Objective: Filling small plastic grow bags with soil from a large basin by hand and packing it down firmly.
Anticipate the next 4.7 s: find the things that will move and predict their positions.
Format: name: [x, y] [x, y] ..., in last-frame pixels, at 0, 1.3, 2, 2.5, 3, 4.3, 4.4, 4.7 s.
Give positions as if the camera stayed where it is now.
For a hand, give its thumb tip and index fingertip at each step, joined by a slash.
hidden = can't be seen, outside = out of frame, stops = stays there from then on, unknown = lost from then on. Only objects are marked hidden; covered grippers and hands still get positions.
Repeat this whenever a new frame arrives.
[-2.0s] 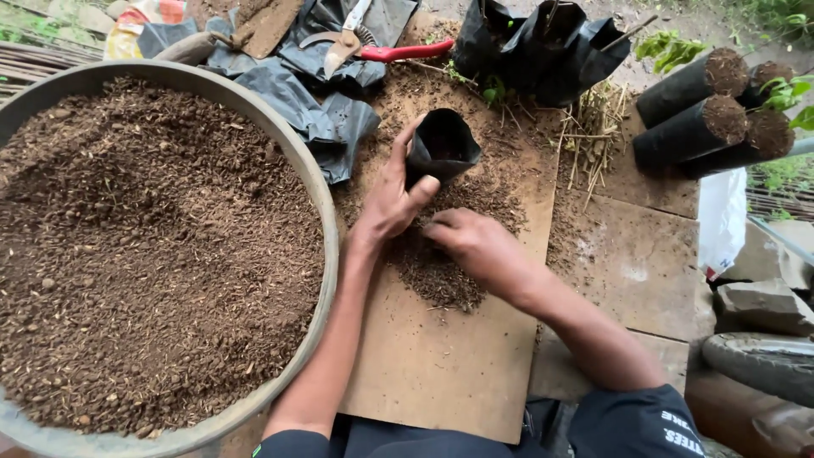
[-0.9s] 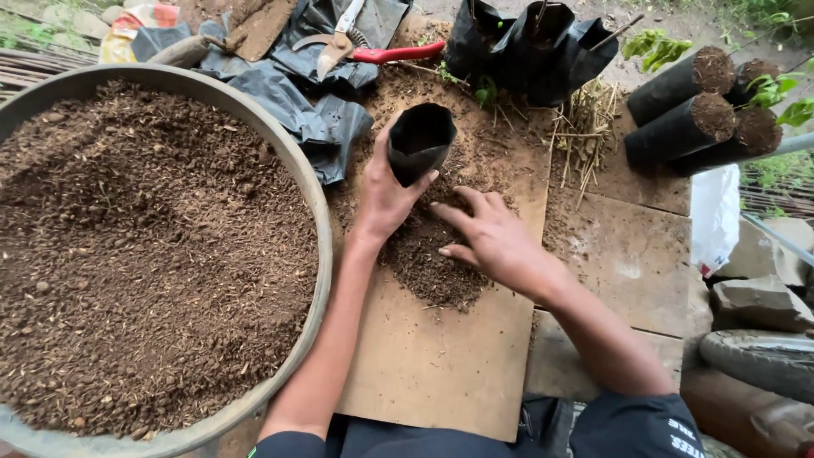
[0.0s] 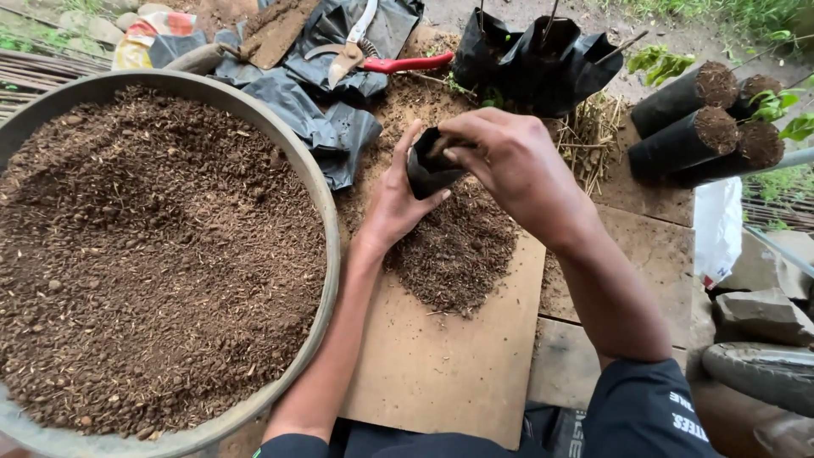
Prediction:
small black plastic grow bag: [430, 164] [427, 163] [431, 160] [427, 160] [429, 161] [438, 164] [450, 162] [438, 162]
left hand: [453, 200]/[421, 123] [395, 185]/[411, 122] [452, 197]/[408, 118] [455, 205]/[402, 116] [457, 207]/[399, 115] [397, 182]/[414, 120] [393, 195]/[413, 119] [399, 177]/[408, 120]
right hand: [454, 147]/[440, 129] [444, 150]/[435, 135] [478, 277]/[446, 257] [443, 307]/[429, 259] [468, 268]/[449, 261] [408, 207]/[424, 158] [422, 200]/[434, 161] [417, 197]/[435, 130]

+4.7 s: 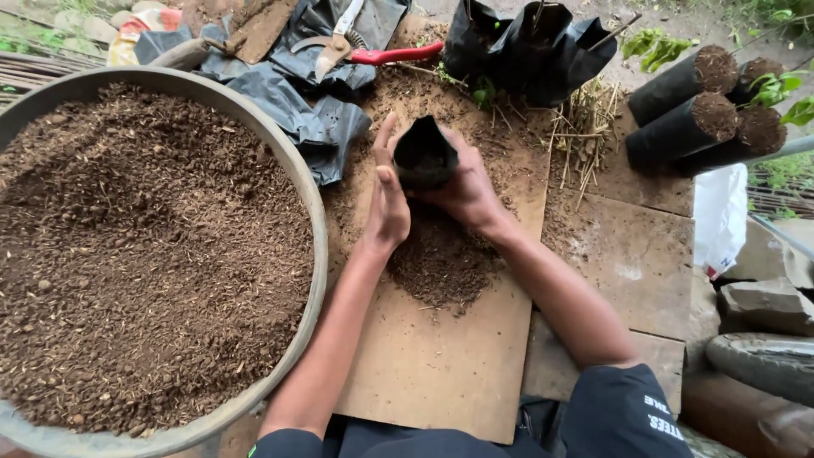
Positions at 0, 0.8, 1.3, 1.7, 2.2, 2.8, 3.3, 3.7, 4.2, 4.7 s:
small black plastic grow bag: [425, 155] [432, 154] [416, 160] [428, 155] [423, 141] [413, 140] [417, 141] [420, 139] [416, 149] [415, 145]
left hand: [382, 171]/[393, 112] [335, 169]/[357, 107] [356, 166]/[376, 114] [348, 164]/[365, 109] [342, 166]/[365, 109] [352, 170]/[375, 111] [394, 159]/[382, 108] [430, 182]/[396, 107] [441, 193]/[400, 106] [443, 187]/[384, 97]
right hand: [405, 191]/[422, 122] [403, 194]/[413, 129] [402, 206]/[419, 98] [411, 206]/[419, 113] [406, 189]/[427, 99] [403, 183]/[426, 97] [434, 230]/[433, 192] [441, 223]/[427, 212] [431, 139]/[420, 126] [404, 271]/[400, 231]

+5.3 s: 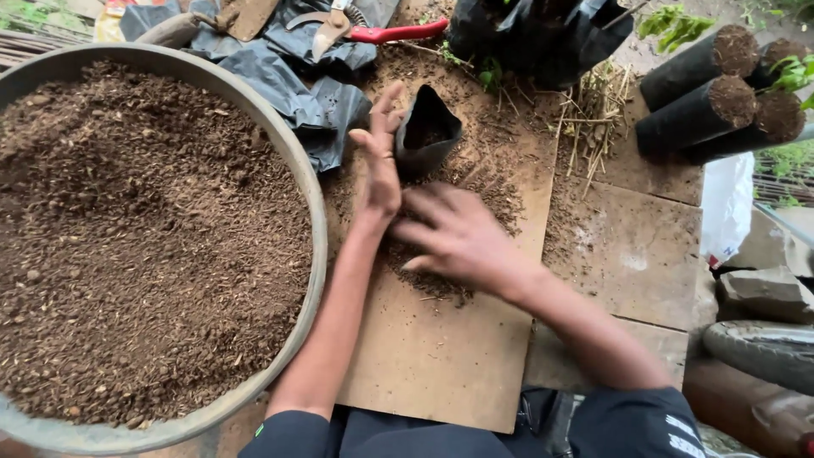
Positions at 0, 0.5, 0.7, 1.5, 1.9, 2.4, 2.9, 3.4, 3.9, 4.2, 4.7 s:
small black plastic grow bag: [426, 131] [424, 135] [422, 136] [412, 140] [421, 137] [422, 137] [420, 137] [421, 138] [427, 148] [426, 139] [426, 138]
left hand: [353, 136]/[399, 82] [368, 130]/[424, 96] [366, 132]/[420, 99] [352, 129]/[423, 109] [354, 128]/[425, 109] [353, 128]/[423, 110] [361, 134]/[419, 108] [366, 136]/[422, 113] [353, 149]/[412, 96] [358, 138]/[404, 93] [452, 241]/[418, 184]
right hand: [404, 272]/[395, 227] [445, 258]/[439, 206] [436, 247]/[425, 218] [422, 135]/[415, 108] [450, 291]/[445, 218] [437, 229]/[448, 226] [501, 48]/[486, 66] [491, 96]/[468, 57] [402, 172]/[431, 91] [404, 172]/[441, 85] [447, 235]/[439, 195]

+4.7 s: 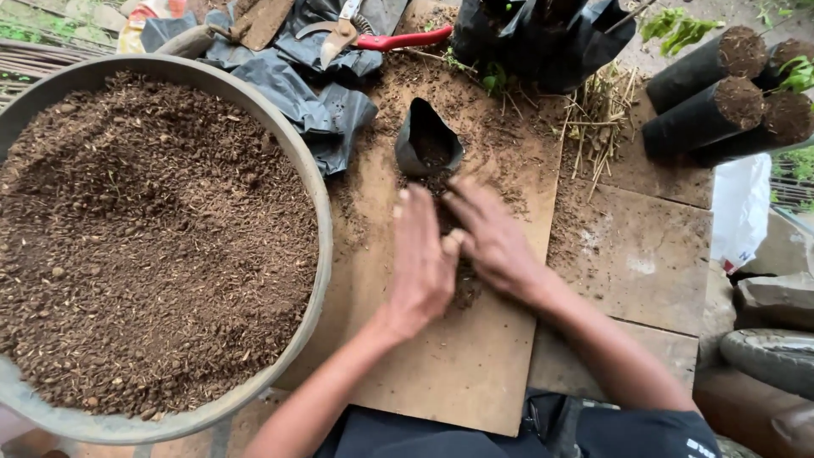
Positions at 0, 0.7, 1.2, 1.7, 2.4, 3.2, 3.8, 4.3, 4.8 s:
small black plastic grow bag: [427, 140] [427, 140] [411, 130] [422, 132] [427, 135] [426, 137] [413, 131] [404, 131] [391, 126]
left hand: [454, 240]/[421, 185] [422, 177]/[383, 120] [452, 161]/[384, 101] [454, 159]/[391, 101] [455, 171]/[393, 98] [443, 161]/[394, 101] [444, 158]/[386, 98] [446, 154]/[370, 104] [436, 141]/[362, 101]
right hand: [451, 236]/[443, 196] [408, 303]/[395, 254] [421, 277]/[412, 226] [435, 261]/[435, 205] [505, 131]/[490, 159] [438, 75]/[425, 66] [460, 116]/[458, 107] [450, 217]/[448, 211] [439, 217]/[440, 210]

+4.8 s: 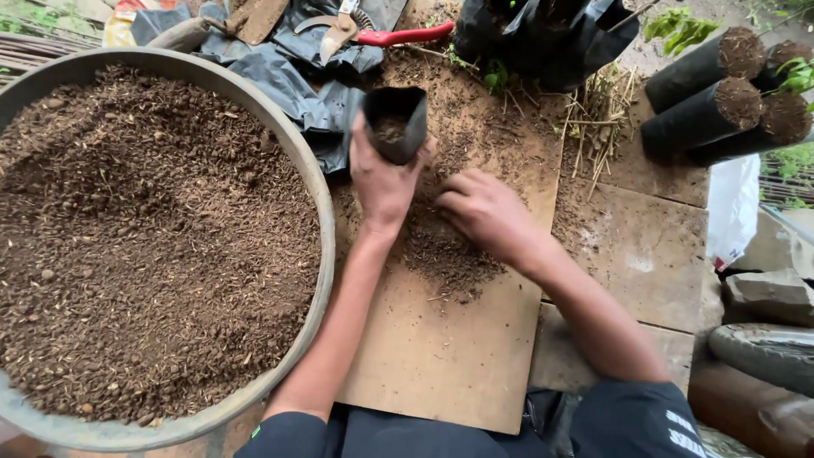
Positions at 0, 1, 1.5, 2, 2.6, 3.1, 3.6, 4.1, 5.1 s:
small black plastic grow bag: [394, 123] [421, 131] [431, 139] [423, 145] [432, 148] [434, 135] [433, 138] [424, 141] [430, 135]
left hand: [440, 139]/[364, 97] [452, 156]/[390, 110] [462, 167]/[393, 102] [459, 177]/[409, 102] [456, 181]/[392, 98] [457, 179]/[392, 98] [461, 180]/[395, 91] [464, 182]/[390, 95] [452, 181]/[402, 102]
right hand: [441, 215]/[442, 208] [462, 207]/[455, 194] [453, 220]/[452, 214] [437, 144]/[421, 137] [440, 193]/[422, 122] [465, 265]/[450, 208] [470, 244]/[454, 231] [448, 142]/[429, 116] [467, 262]/[465, 204]

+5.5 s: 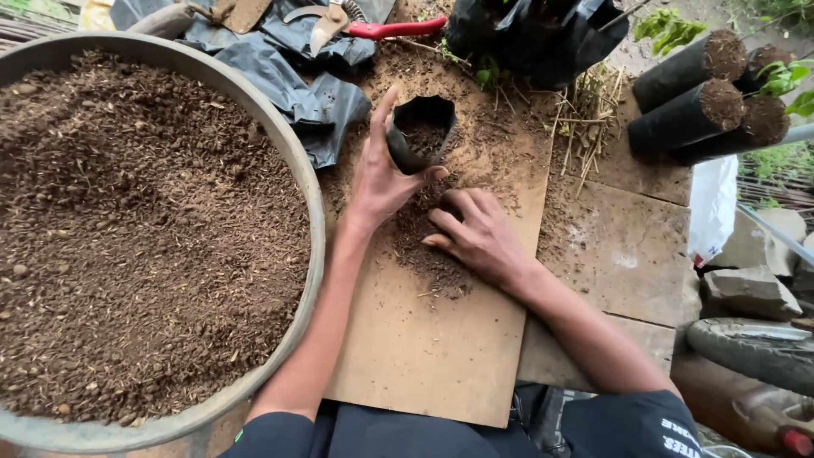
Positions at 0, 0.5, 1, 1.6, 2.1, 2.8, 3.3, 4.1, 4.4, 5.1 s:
left hand: [449, 177]/[393, 91] [365, 133]/[394, 80] [370, 146]/[399, 92] [451, 163]/[387, 89] [446, 160]/[396, 97] [447, 156]/[392, 87] [450, 162]/[397, 87] [445, 163]/[400, 94] [410, 164]/[370, 85] [384, 148]/[400, 96]
right hand: [426, 242]/[432, 216] [507, 115]/[498, 137] [471, 39]/[433, 48] [451, 215]/[451, 185] [475, 230]/[472, 200] [439, 239]/[443, 182] [487, 158]/[472, 195] [490, 82]/[445, 48] [422, 184]/[432, 88] [407, 176]/[429, 100]

